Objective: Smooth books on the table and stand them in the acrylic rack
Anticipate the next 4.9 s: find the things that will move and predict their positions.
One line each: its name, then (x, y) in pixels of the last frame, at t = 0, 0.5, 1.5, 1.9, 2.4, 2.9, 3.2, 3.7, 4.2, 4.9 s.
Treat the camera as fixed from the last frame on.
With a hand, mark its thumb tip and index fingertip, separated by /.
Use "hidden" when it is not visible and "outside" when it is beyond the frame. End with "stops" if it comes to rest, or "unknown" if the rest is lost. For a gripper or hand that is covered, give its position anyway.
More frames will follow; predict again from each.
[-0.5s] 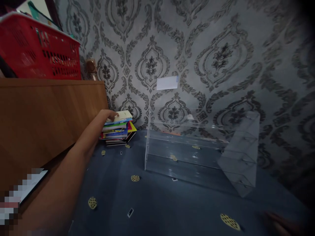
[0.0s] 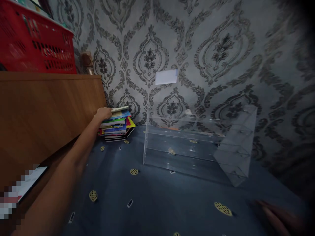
cream and green paperback book: (116, 109) (112, 145) (116, 182) (134, 217) outside outside stops
left hand: (114, 115)/(114, 111) (99, 153)/(109, 144) (104, 171)/(107, 163) (126, 188)/(131, 177) (160, 189)/(162, 177) (142, 174)/(148, 169) (136, 169)/(142, 166) (120, 159)/(124, 157) (153, 187)/(158, 186) (175, 197)/(184, 194)

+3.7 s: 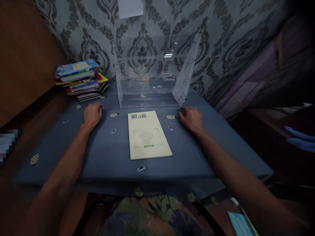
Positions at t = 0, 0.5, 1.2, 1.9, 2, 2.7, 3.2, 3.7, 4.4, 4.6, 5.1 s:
left hand: (100, 109)/(103, 108) (130, 118)/(134, 117) (145, 118)/(151, 116) (147, 117)/(156, 114) (148, 117)/(156, 115) (151, 122)/(157, 122) (130, 118)/(137, 116) (147, 118)/(155, 115) (162, 154)/(172, 152) (165, 160)/(174, 155) (163, 158)/(170, 157)
right hand: (179, 112)/(179, 110) (159, 119)/(154, 117) (161, 118)/(155, 110) (164, 116)/(160, 110) (163, 115)/(160, 109) (161, 115)/(157, 108) (160, 117)/(154, 113) (161, 116)/(156, 107) (158, 120)/(152, 115) (161, 123)/(155, 121) (174, 149)/(165, 145)

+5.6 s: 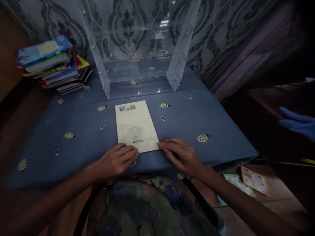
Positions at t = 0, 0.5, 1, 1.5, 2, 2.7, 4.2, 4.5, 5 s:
cream and green paperback book: (136, 127) (136, 127) (136, 128) (122, 122) (124, 125) (121, 110) (121, 117) (117, 130) (116, 123)
left hand: (131, 160)/(140, 157) (128, 148)/(134, 144) (136, 156)/(139, 138) (118, 145)/(122, 132) (106, 141)/(115, 131) (105, 110)/(109, 108) (108, 114)/(105, 110) (106, 130)/(106, 120) (104, 117)/(104, 110)
right hand: (165, 149)/(155, 145) (139, 139)/(129, 135) (141, 107)/(135, 102) (129, 105)/(123, 101) (144, 110)/(139, 108) (142, 121)/(138, 115) (148, 118)/(143, 116) (139, 112)/(131, 111) (130, 105)/(124, 106)

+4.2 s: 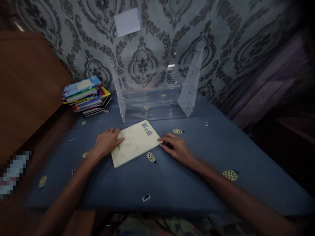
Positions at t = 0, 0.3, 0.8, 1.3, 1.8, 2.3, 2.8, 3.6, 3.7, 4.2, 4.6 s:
cream and green paperback book: (135, 142) (131, 155) (129, 147) (128, 148) (128, 148) (128, 148) (128, 148) (120, 150) (120, 151) (126, 136) (127, 134)
left hand: (123, 138)/(120, 133) (120, 153)/(120, 143) (119, 140)/(119, 133) (130, 148)/(130, 143) (138, 171)/(139, 160) (137, 170)/(139, 161) (145, 179)/(150, 166) (125, 180)/(129, 177) (120, 178)/(123, 169) (116, 150)/(121, 142) (142, 146)/(142, 136)
right hand: (162, 144)/(156, 142) (152, 137)/(144, 136) (144, 129)/(138, 130) (147, 150)/(137, 147) (155, 163)/(140, 162) (156, 164)/(141, 163) (138, 129)/(133, 125) (144, 139)/(140, 137) (146, 143)/(142, 142) (149, 145)/(144, 142) (153, 138)/(146, 135)

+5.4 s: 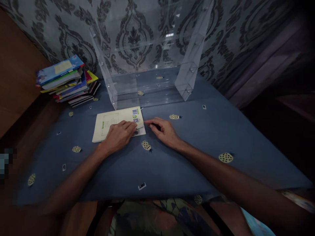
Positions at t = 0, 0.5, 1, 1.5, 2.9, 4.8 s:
cream and green paperback book: (119, 124) (119, 124) (118, 125) (119, 140) (118, 151) (128, 170)
left hand: (135, 129)/(136, 126) (137, 134)/(137, 129) (106, 118)/(108, 113) (104, 136)/(105, 130) (134, 188)/(133, 170) (119, 218)/(116, 189)
right hand: (150, 125)/(142, 124) (146, 132)/(138, 130) (144, 134)/(139, 131) (147, 131)/(140, 128) (141, 167)/(128, 165) (152, 163)/(137, 159)

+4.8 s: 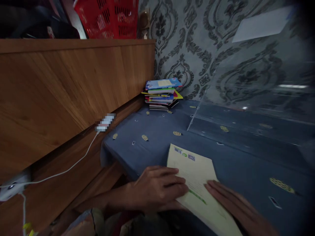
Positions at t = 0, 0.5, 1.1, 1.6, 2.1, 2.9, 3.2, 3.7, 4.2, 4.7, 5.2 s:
cream and green paperback book: (199, 187) (241, 168) (190, 162) (194, 163) (194, 163) (193, 162) (186, 170) (188, 164) (188, 153) stops
left hand: (190, 213)/(188, 191) (195, 140)/(191, 135) (191, 152)/(188, 148) (216, 188)/(217, 180) (216, 185)/(212, 183) (212, 156)/(214, 154) (188, 146)/(191, 143) (180, 136)/(183, 135) (182, 131)/(183, 130) (188, 136)/(192, 134) (202, 144)/(213, 143)
right hand: (224, 207)/(208, 186) (226, 180)/(216, 165) (219, 188)/(206, 184) (243, 171)/(229, 158) (247, 179)/(232, 171) (232, 197)/(223, 190) (228, 174)/(216, 168) (215, 157)/(204, 149) (214, 148)/(203, 141) (219, 151)/(207, 141) (221, 152)/(208, 142)

